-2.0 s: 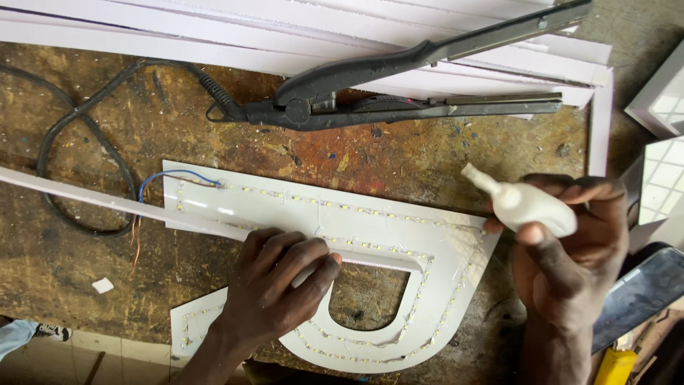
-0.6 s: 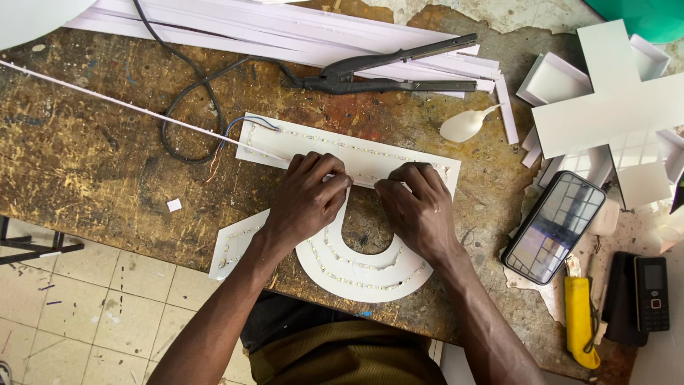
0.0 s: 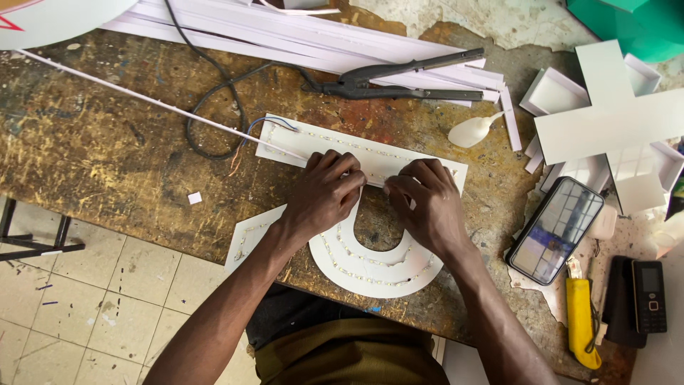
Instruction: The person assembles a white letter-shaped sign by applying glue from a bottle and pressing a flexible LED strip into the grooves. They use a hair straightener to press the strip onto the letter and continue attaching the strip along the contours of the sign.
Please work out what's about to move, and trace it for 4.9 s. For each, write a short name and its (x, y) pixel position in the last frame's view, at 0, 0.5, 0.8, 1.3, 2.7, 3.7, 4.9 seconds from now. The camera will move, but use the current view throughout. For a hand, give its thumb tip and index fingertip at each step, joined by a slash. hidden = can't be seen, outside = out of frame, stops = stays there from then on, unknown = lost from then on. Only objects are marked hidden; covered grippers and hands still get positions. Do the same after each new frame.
black hair straightener: (390, 81) (371, 91) (370, 89) (451, 66) (424, 174) (413, 199) (397, 162)
long flexible white strip: (198, 118) (191, 123) (199, 143) (157, 142) (204, 141) (202, 149) (195, 143)
left hand: (358, 184)/(358, 191) (358, 188)/(357, 189) (360, 184)/(360, 189) (362, 190)/(361, 195) (357, 185)/(363, 180) (353, 188)/(367, 180) (370, 202)/(369, 163)
right hand: (391, 185)/(390, 186) (382, 102)/(363, 76) (365, 124)/(365, 56) (467, 76)/(461, 4) (437, 210)/(436, 174) (405, 254)/(429, 184) (383, 207)/(399, 164)

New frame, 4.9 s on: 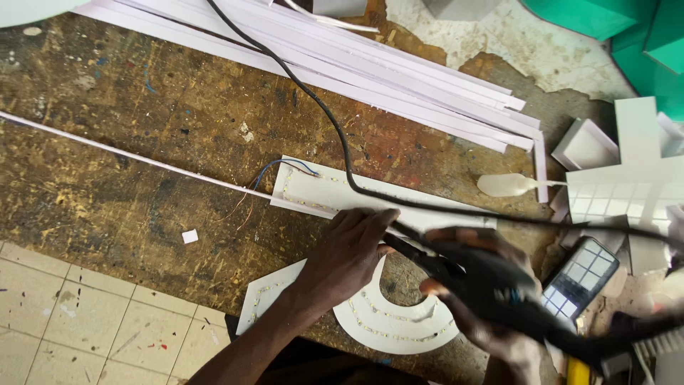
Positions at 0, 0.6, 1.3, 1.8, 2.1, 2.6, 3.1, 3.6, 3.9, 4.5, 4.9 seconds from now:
white letter R sign with LEDs: (379, 201) (379, 201) (385, 208) (374, 209) (362, 213) (374, 214) (396, 233) (385, 228) stops
black hair straightener: (476, 278) (366, 150) (400, 180) stops
long flexible white strip: (192, 174) (146, 188) (378, 241) (151, 336) (132, 289) (159, 358) (202, 215) (199, 212) (200, 209) (212, 217) (209, 225)
left hand: (389, 250)/(395, 212) (338, 229)/(359, 230) (357, 261)/(379, 242) (342, 248)/(366, 237) (339, 259)/(363, 234) (349, 257)/(370, 247) (368, 258)/(379, 263) (376, 260)/(385, 263) stops
right hand: (424, 287)/(444, 236) (366, 142)/(360, 82) (421, 282)/(427, 247) (397, 305)/(403, 272) (392, 316)/(401, 275) (429, 294)/(432, 258) (434, 302)/(438, 280) (403, 268)/(403, 253) (407, 265)/(403, 255) (408, 259)/(403, 255) (408, 256)/(403, 252)

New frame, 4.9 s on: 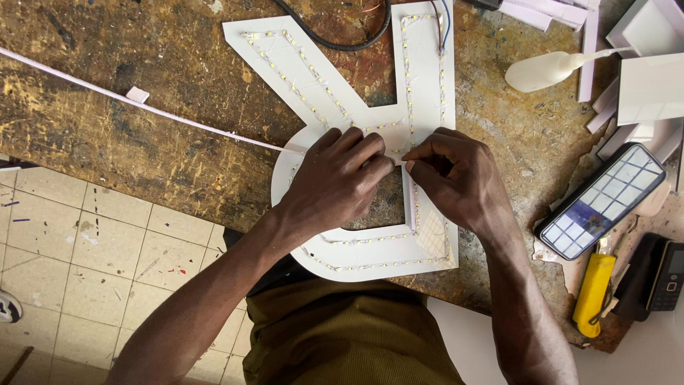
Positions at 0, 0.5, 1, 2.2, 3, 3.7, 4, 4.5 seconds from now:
white letter R sign with LEDs: (389, 128) (389, 128) (389, 128) (389, 128) (394, 136) (401, 148) stops
small white glue bottle: (542, 71) (542, 71) (542, 71) (542, 71) (542, 71) (542, 71) (542, 68) (511, 109)
long flexible white strip: (176, 117) (173, 145) (167, 142) (157, 135) (154, 121) (173, 122) (179, 121) (196, 113)
left hand: (374, 170)/(382, 171) (372, 171)/(384, 172) (375, 169)/(384, 172) (379, 168)/(384, 175) (382, 172)/(388, 179) (381, 179)/(382, 189) (385, 178)/(388, 184) (388, 176)/(391, 181)
right hand: (413, 164)/(408, 160) (408, 161)/(410, 160) (407, 180)/(409, 162) (418, 174)/(415, 158) (402, 196)/(415, 168) (520, 141)/(560, 118) (524, 76)/(562, 55) (502, 118)/(535, 95)

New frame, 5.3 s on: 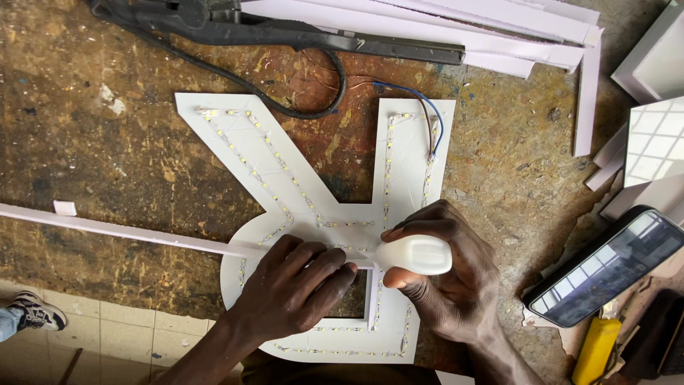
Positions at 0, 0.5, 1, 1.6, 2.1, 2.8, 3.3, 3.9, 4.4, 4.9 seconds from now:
small white glue bottle: (413, 255) (411, 247) (422, 239) (423, 239) (471, 211) (450, 182) (503, 162) (519, 172) stops
long flexible white strip: (139, 234) (144, 231) (144, 231) (145, 230) (134, 240) (79, 261) (71, 262) (68, 257) (71, 245) (77, 245)
left hand: (346, 272)/(348, 270) (342, 269)/(350, 273) (347, 276)/(348, 270) (342, 272)/(343, 270) (342, 269)/(342, 270) (339, 268)/(339, 275) (339, 273)/(335, 280) stops
right hand: (390, 276)/(394, 241) (389, 265)/(390, 233) (397, 257)/(401, 229) (401, 259)/(402, 229) (466, 234)/(467, 195) (430, 211)/(458, 183) (485, 183)/(534, 169) (402, 262)/(402, 263) (372, 274)/(368, 271) (372, 274)/(369, 270)

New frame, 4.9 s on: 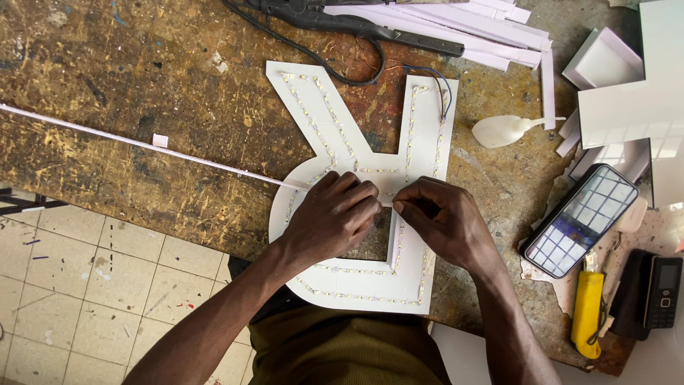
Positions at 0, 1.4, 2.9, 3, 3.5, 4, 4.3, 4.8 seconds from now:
white letter R sign with LEDs: (383, 176) (391, 176) (378, 180) (378, 179) (368, 182) stops
long flexible white strip: (182, 156) (191, 119) (197, 90) (196, 90) (186, 97) (190, 108) stops
left hand: (371, 205)/(372, 213) (384, 203)/(386, 207) (368, 198)/(372, 201) (358, 197)/(369, 201) (322, 180)/(337, 182) (334, 189)/(350, 192) (339, 187)/(351, 191) (344, 188)/(346, 194)
right hand: (401, 208)/(398, 208) (409, 181)/(404, 171) (382, 205)/(382, 169) (384, 204)/(382, 172) (380, 204)/(381, 184) stops

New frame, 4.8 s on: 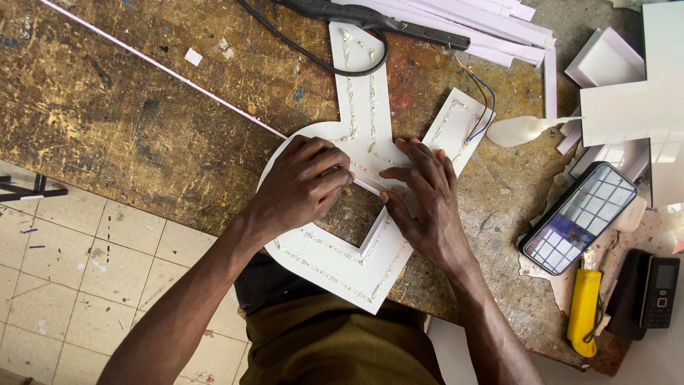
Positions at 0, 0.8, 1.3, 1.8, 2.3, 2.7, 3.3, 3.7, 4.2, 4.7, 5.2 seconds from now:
small white glue bottle: (517, 130) (517, 130) (517, 130) (514, 106) (431, 153) (414, 166) (410, 165) (409, 166) (416, 166) (424, 166) (431, 149)
long flexible white strip: (198, 89) (200, 79) (202, 81) (197, 76) (206, 74) (216, 76) (224, 80) (224, 83) stops
left hand: (344, 178)/(346, 184) (336, 180)/(342, 186) (336, 183)/(344, 186) (339, 184)/(338, 192) (341, 182)/(341, 187) (329, 180)/(346, 184) (328, 181)/(347, 184) (332, 182)/(346, 184) (332, 182)/(347, 183) (333, 182)/(345, 184) (330, 177)/(343, 183)
right hand: (380, 191)/(382, 177) (378, 204)/(378, 192) (515, 166)/(577, 148) (523, 114)/(528, 96) (421, 160)/(430, 139) (401, 169)/(411, 151) (400, 169)/(410, 151) (398, 169)/(407, 153) (404, 169)/(412, 152) (408, 175)/(415, 159) (425, 154)/(434, 139)

